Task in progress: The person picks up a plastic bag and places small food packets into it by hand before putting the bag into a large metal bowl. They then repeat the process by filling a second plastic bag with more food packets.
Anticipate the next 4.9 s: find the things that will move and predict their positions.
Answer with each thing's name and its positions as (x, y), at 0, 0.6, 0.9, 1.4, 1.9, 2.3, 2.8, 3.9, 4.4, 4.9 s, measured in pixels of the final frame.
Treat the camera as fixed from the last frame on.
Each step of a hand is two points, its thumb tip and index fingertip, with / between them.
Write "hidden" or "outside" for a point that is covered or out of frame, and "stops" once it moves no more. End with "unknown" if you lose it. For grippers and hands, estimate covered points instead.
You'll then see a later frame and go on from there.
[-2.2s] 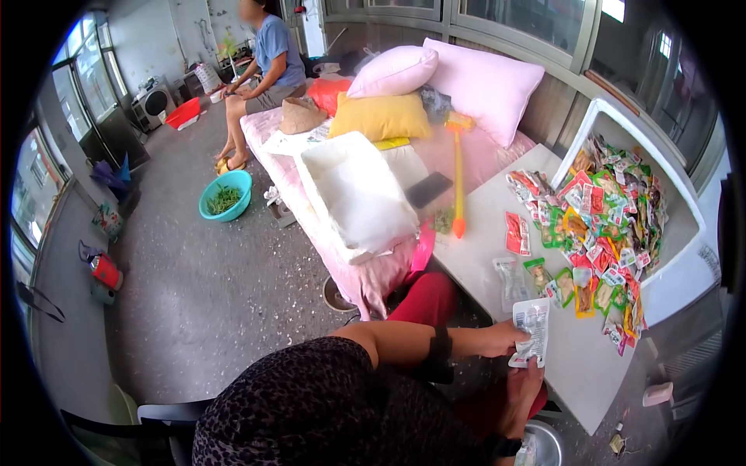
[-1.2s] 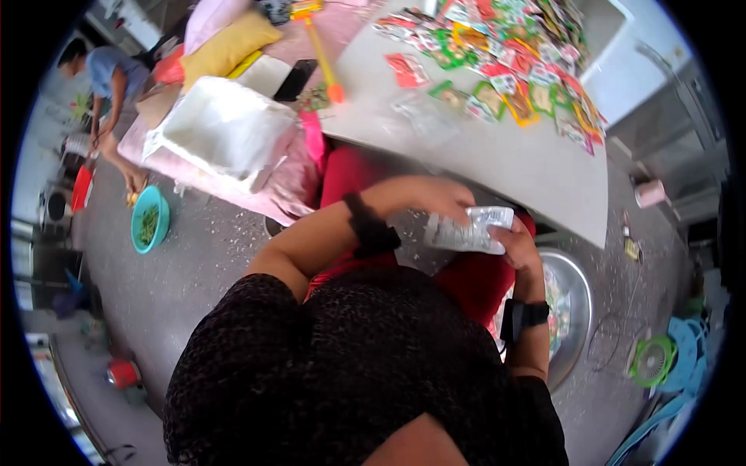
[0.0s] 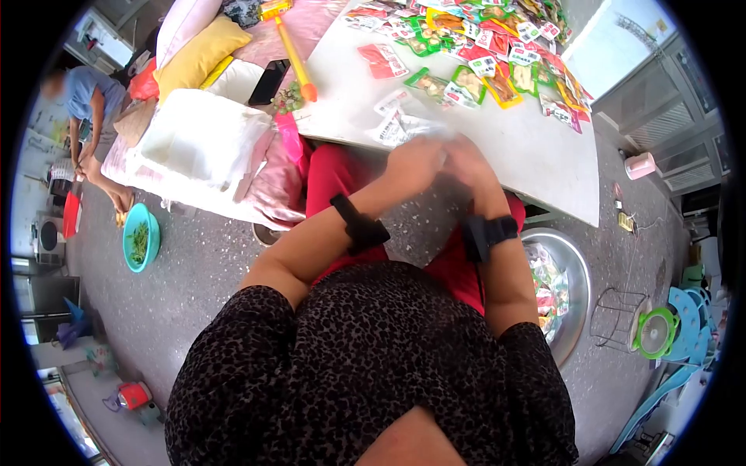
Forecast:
clear plastic bag: (406, 120) (399, 117) (400, 116) (394, 113) (398, 113) (392, 106) (393, 119) stops
silver food packet: (408, 129) (396, 123) (397, 119) (387, 116) (386, 113) (380, 105) (383, 124) stops
silver and purple food packet: (561, 113) (561, 113) (561, 113) (561, 113) (566, 109) (555, 99) (489, 135) (474, 180) (469, 175) (461, 166)
left hand: (436, 154)/(434, 152) (430, 158)/(429, 155) (431, 160)/(430, 157) (426, 149)/(422, 130) (419, 149)/(414, 122) (417, 150)/(414, 124) (450, 162)/(451, 143) (433, 171)/(428, 151) (428, 160)/(423, 158) (430, 158)/(425, 156)
right hand: (441, 143)/(435, 137) (439, 134)/(436, 133) (430, 136)/(426, 134) (420, 139)/(414, 136) (557, 126)/(560, 117) (556, 111)/(556, 109) (512, 129)/(503, 127) (504, 194)/(499, 187) (494, 190)/(489, 187) (489, 177)/(483, 173)

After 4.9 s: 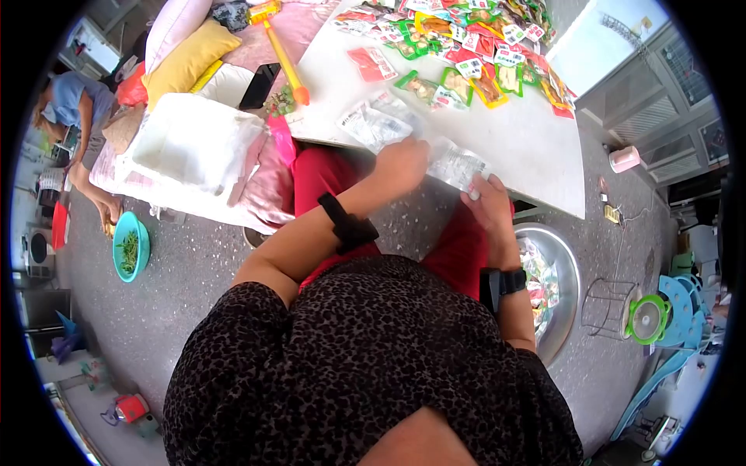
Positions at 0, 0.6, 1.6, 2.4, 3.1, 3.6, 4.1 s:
clear plastic bag: (384, 123) (388, 124) (420, 120) (502, 221) (534, 335) (542, 335) (542, 335)
silver and purple food packet: (453, 164) (397, 127) hidden hidden hidden hidden hidden
left hand: (422, 157)/(418, 156) (428, 162)/(424, 160) (406, 123)/(407, 116) (420, 180)/(424, 181) (379, 212)/(378, 207) (380, 213)/(378, 210) (373, 196)/(372, 194)
right hand: (478, 174)/(473, 170) (427, 159)/(427, 156) (482, 147)/(485, 136) (541, 232)/(542, 224) (518, 339)/(520, 339) (539, 364)/(538, 368) (554, 279)/(555, 275)

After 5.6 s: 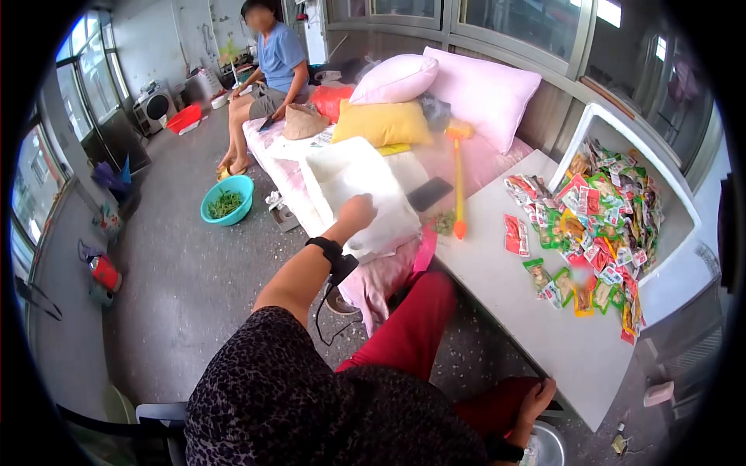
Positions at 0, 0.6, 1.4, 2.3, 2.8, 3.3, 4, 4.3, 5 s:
clear plastic bag: hidden (357, 199) (440, 226) (500, 313) (489, 292) (484, 286) (484, 272) (485, 272) (493, 279)
green food packet: (541, 280) (541, 280) (541, 280) (541, 280) (541, 280) (541, 280) (541, 280) (539, 273) (535, 327)
left hand: (376, 210)/(368, 209) (377, 199)/(371, 200) (472, 215)/(477, 220) (513, 275)/(515, 279) (506, 307)/(507, 301) (515, 313)/(510, 312) (506, 298)/(506, 293) (505, 300)/(507, 291) (517, 309)/(517, 304)
right hand: (540, 387)/(547, 380) (539, 386)/(547, 380) (543, 376)/(546, 372) (544, 349)/(542, 343) (525, 313)/(523, 316) (524, 307)/(521, 307) (536, 302)/(536, 297) (545, 293)/(547, 290) (553, 328)/(551, 328)

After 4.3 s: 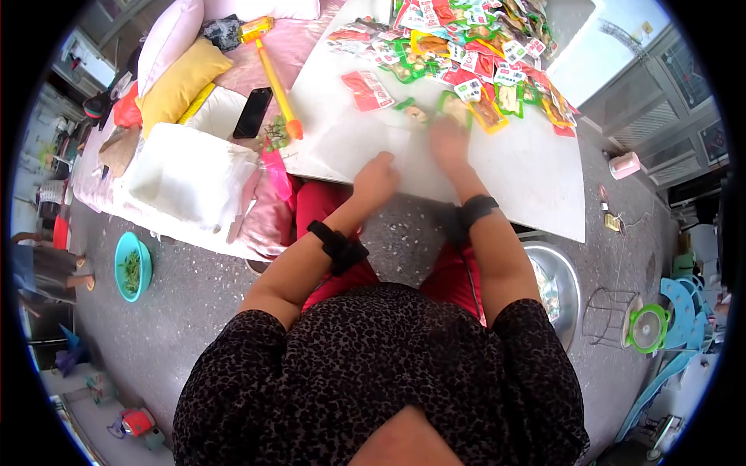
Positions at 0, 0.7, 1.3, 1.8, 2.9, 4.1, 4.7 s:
clear plastic bag: (359, 146) (372, 146) (383, 148) (379, 155) (393, 157) (393, 157) (385, 147)
green food packet: (417, 113) (447, 177) (421, 162) (403, 165) (397, 146) hidden (395, 146)
green food packet: hidden (409, 70) (409, 70) (409, 70) (416, 58) (449, 138) (463, 205)
left hand: (391, 170)/(388, 158) (412, 170)/(409, 163) (423, 177)/(423, 172) (422, 179)/(424, 172) (410, 78)/(419, 68) (422, 116)/(426, 109) (418, 194)/(408, 183)
right hand: (436, 133)/(438, 128) (468, 170)/(466, 171) (446, 167)/(445, 165) (436, 169)/(441, 168) (468, 166)/(471, 158) (477, 160)/(471, 152) (481, 201)/(476, 188)

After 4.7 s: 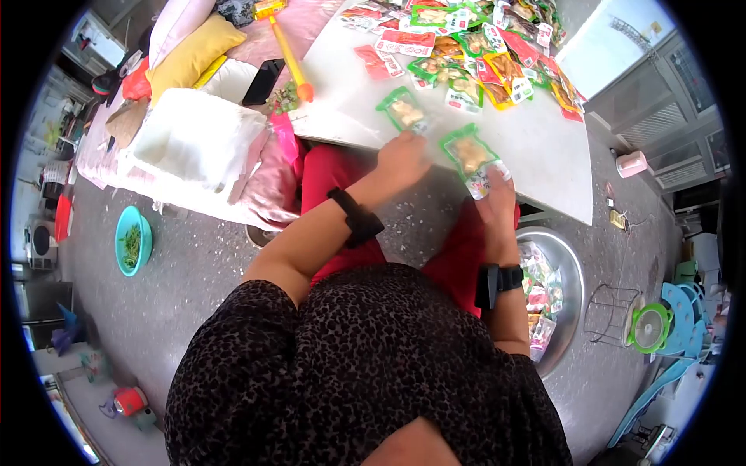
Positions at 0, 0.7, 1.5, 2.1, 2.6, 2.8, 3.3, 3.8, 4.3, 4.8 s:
clear plastic bag: (394, 116) (394, 118) (390, 114) (414, 133) (414, 133) (414, 133) (414, 133) (391, 118) (397, 120) (400, 122)
green food packet: (473, 160) (421, 140) (380, 112) (405, 116) (405, 116) (405, 116) (405, 116) (383, 123) (388, 123) hidden
green food packet: (432, 68) (432, 68) (432, 68) (451, 72) (453, 77) (450, 77) (436, 104) (478, 157) (459, 163) (421, 128)
left hand: (426, 156)/(417, 146) (427, 148)/(422, 147) (428, 135)/(424, 131) (441, 79)/(434, 71) (435, 69)/(432, 62) (429, 60)/(427, 55) (435, 119)/(443, 114) (436, 151)/(431, 135) (424, 145)/(419, 146) (431, 155)/(431, 147)
right hand: (490, 166)/(485, 154) (443, 136)/(435, 128) (443, 139)/(442, 139) (466, 140)/(468, 133) (465, 141)/(466, 134) (464, 140)/(466, 134) (468, 143)/(466, 137) (501, 174)/(498, 168) (485, 169)/(480, 165) (455, 140)/(451, 137)

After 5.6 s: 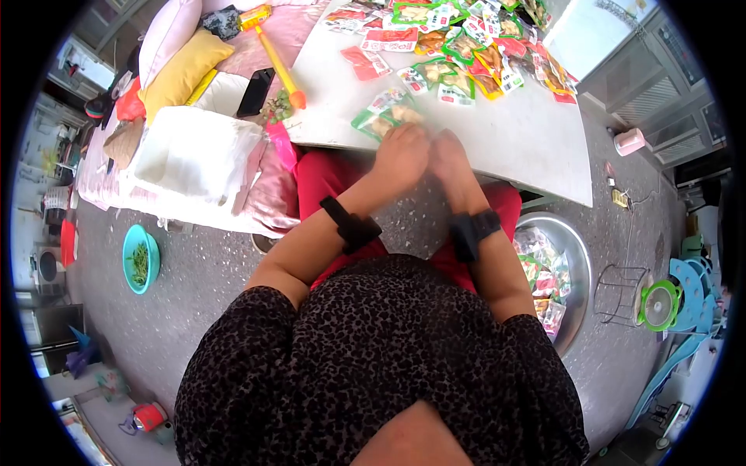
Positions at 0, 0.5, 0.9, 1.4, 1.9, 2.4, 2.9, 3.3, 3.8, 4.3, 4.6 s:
clear plastic bag: (392, 118) (396, 121) (402, 114) (442, 166) (524, 218) (539, 284) (562, 314) (553, 274) (553, 274) hidden hidden
left hand: (423, 152)/(424, 145) (411, 175)/(417, 155) (401, 133)/(402, 128) (428, 125)/(434, 125) (424, 173)/(428, 174) (383, 204)/(384, 204) (381, 203)/(381, 203) (418, 206)/(420, 203) (369, 407)/(406, 391) (323, 438)/(352, 420) (359, 304)/(366, 267)
right hand: (429, 131)/(423, 123) (455, 139)/(458, 125) (453, 123)/(453, 118) (488, 167)/(490, 144) (553, 223)/(553, 218) (559, 287)/(557, 290) (574, 318)/(573, 319) (544, 276)/(544, 276) (497, 197)/(499, 190) (484, 190)/(484, 185) (484, 191)/(484, 185)

